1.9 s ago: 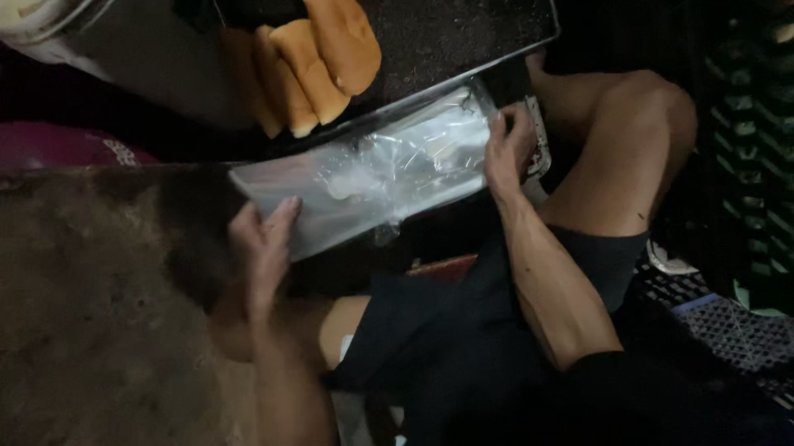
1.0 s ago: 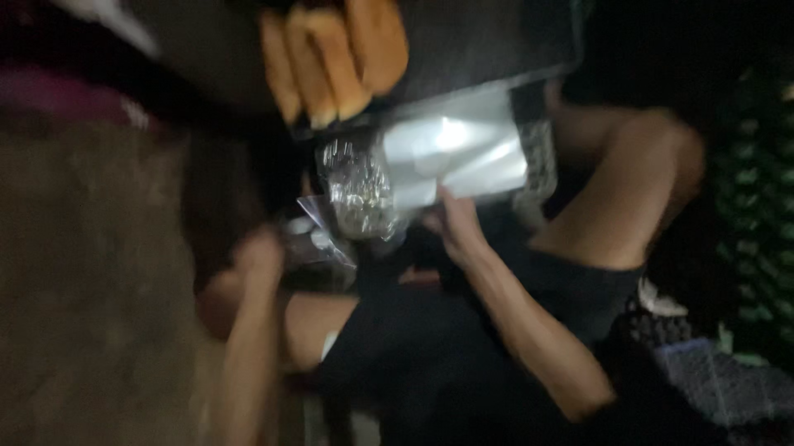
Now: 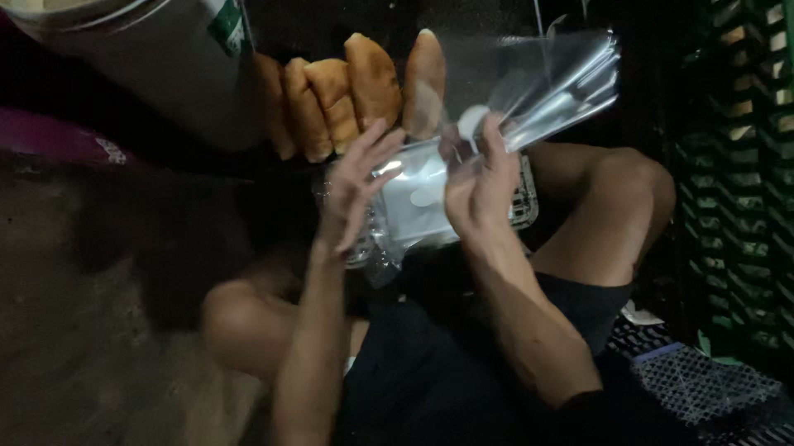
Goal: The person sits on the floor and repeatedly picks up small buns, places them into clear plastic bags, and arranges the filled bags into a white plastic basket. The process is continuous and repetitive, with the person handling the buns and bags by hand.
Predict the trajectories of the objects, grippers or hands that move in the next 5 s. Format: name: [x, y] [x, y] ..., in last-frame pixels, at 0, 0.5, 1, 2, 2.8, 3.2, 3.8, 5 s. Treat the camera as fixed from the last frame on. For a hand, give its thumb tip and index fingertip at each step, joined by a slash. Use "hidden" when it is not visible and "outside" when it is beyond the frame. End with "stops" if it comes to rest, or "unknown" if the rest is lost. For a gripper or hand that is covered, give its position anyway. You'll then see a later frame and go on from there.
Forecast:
clear plastic bag: [521, 93] [440, 150] [438, 133] [303, 118] [380, 123] hidden hidden hidden
golden bun: [424, 82] [424, 82] [424, 82] [453, 95] [334, 119] hidden hidden hidden
left hand: [374, 170]/[379, 118] [366, 188]/[370, 215] [377, 170]/[424, 154] [223, 147]/[222, 128] [338, 149]/[306, 118] [356, 242]/[337, 245] [314, 244]/[302, 253] [343, 104]/[348, 104]
right hand: [475, 126]/[471, 125] [480, 141]/[481, 158] [467, 167]/[453, 150] [486, 110]/[501, 68] [378, 200]/[370, 135] outside unknown

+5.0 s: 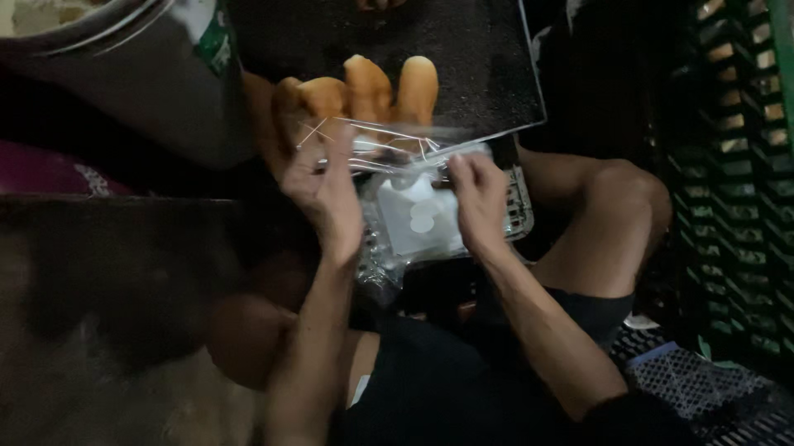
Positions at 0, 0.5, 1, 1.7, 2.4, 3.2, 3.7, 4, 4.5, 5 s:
clear plastic bag: [385, 146] [315, 139] [385, 145] hidden hidden hidden hidden hidden hidden hidden
golden bun: [416, 97] [496, 114] [398, 144] hidden hidden hidden hidden hidden hidden hidden
clear plastic bag: hidden hidden hidden [455, 201] [421, 111] [305, 106] [418, 131] [344, 127] [364, 122] [434, 147]
golden bun: hidden [475, 99] [475, 99] [475, 99] [475, 99] [511, 103] [511, 148] [616, 171] [512, 79] [512, 83]
left hand: [340, 128]/[344, 126] [239, 155]/[268, 157] [357, 164]/[348, 138] [460, 230]/[425, 236] [356, 118]/[401, 129] [243, 112]/[227, 108] [275, 126]/[307, 141] [229, 126]/[258, 134] [260, 115]/[290, 117] [346, 124]/[354, 118]
right hand: [455, 165]/[449, 167] [549, 113]/[551, 64] [450, 149]/[484, 78] unknown

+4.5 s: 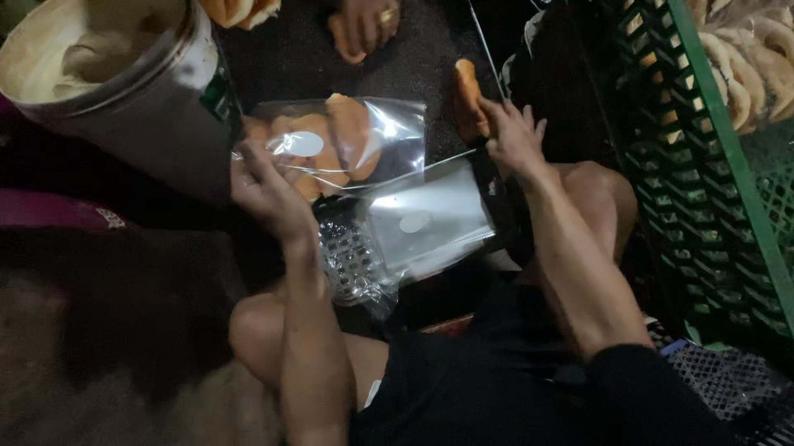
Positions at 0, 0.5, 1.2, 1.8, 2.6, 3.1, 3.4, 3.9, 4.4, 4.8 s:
clear plastic bag: [337, 146] [402, 163] [328, 154] [374, 135] [373, 134] hidden hidden hidden hidden hidden
golden bun: [350, 37] [350, 37] [381, 87] [429, 148] [341, 139] hidden hidden hidden hidden hidden
clear plastic bag: hidden hidden hidden hidden hidden [431, 221] [425, 230] [367, 88] [299, 159] [301, 136]
golden bun: hidden hidden hidden hidden hidden [428, 35] [428, 35] [428, 35] [428, 35] [460, 148]
left hand: [245, 146]/[272, 147] [320, 148]/[328, 143] [226, 162]/[236, 161] [316, 156]/[297, 110] [304, 163]/[325, 145] [462, 236]/[429, 252] [451, 238]/[429, 251] [355, 155]/[398, 164] [229, 151]/[241, 149] [227, 154]/[242, 145]
right hand: [491, 132]/[490, 82] [449, 178]/[446, 188] [400, 120]/[406, 85] [454, 150]/[446, 106] [404, 176]/[413, 147] unknown

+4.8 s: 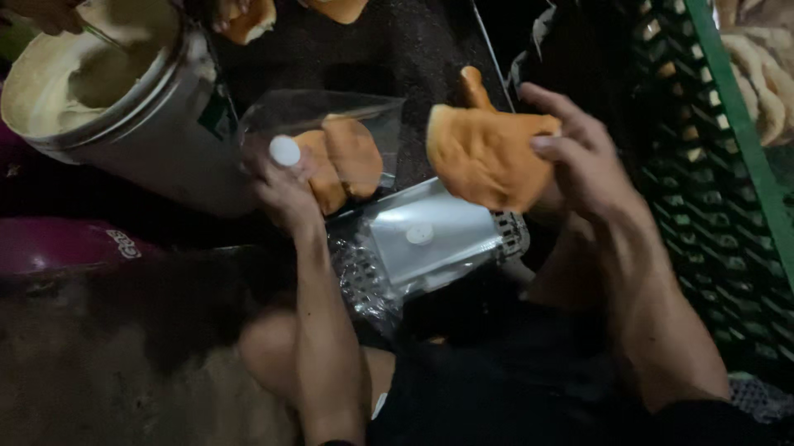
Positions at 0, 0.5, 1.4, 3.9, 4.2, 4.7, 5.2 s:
clear plastic bag: [320, 139] [378, 159] [409, 135] hidden hidden hidden hidden
golden bun: [493, 156] [537, 161] [470, 152] hidden hidden hidden hidden
clear plastic bag: hidden hidden hidden [470, 207] [381, 115] [318, 187] [347, 163]
golden bun: hidden hidden hidden [395, 136] [395, 136] [395, 136] [523, 174]
left hand: [248, 158]/[262, 148] [303, 163]/[321, 161] [425, 161]/[412, 141] [465, 232]/[454, 246] [409, 179]/[411, 165] [255, 178]/[280, 188] [254, 185]/[292, 176]
right hand: [522, 141]/[508, 88] [573, 136]/[531, 96] [484, 162]/[537, 88] unknown

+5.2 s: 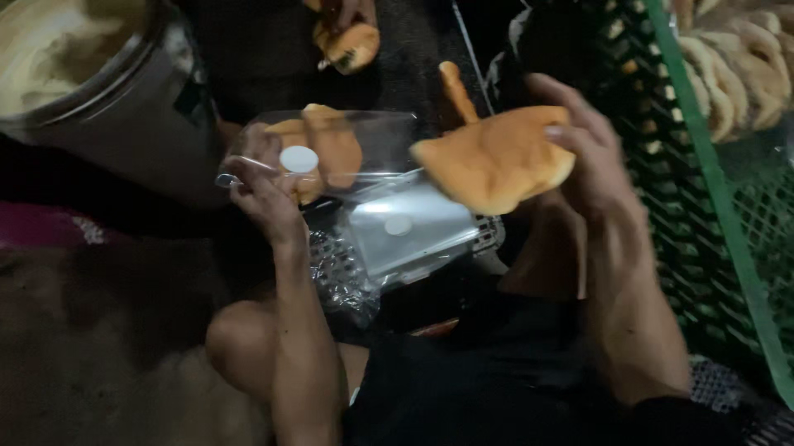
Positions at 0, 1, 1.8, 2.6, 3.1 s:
clear plastic bag: hidden [424, 224] [459, 198] [310, 166] [292, 155]
golden bun: [347, 43] [347, 43] [347, 43] [347, 43] [453, 132]
left hand: [225, 173]/[266, 166] [434, 233]/[407, 247] [460, 203]/[445, 222] [252, 159]/[266, 172] [213, 179]/[240, 157]
right hand: [532, 138]/[520, 79] [703, 87]/[758, 21] [707, 49]/[702, 28] [381, 179]/[401, 135] [485, 133]/[486, 82]

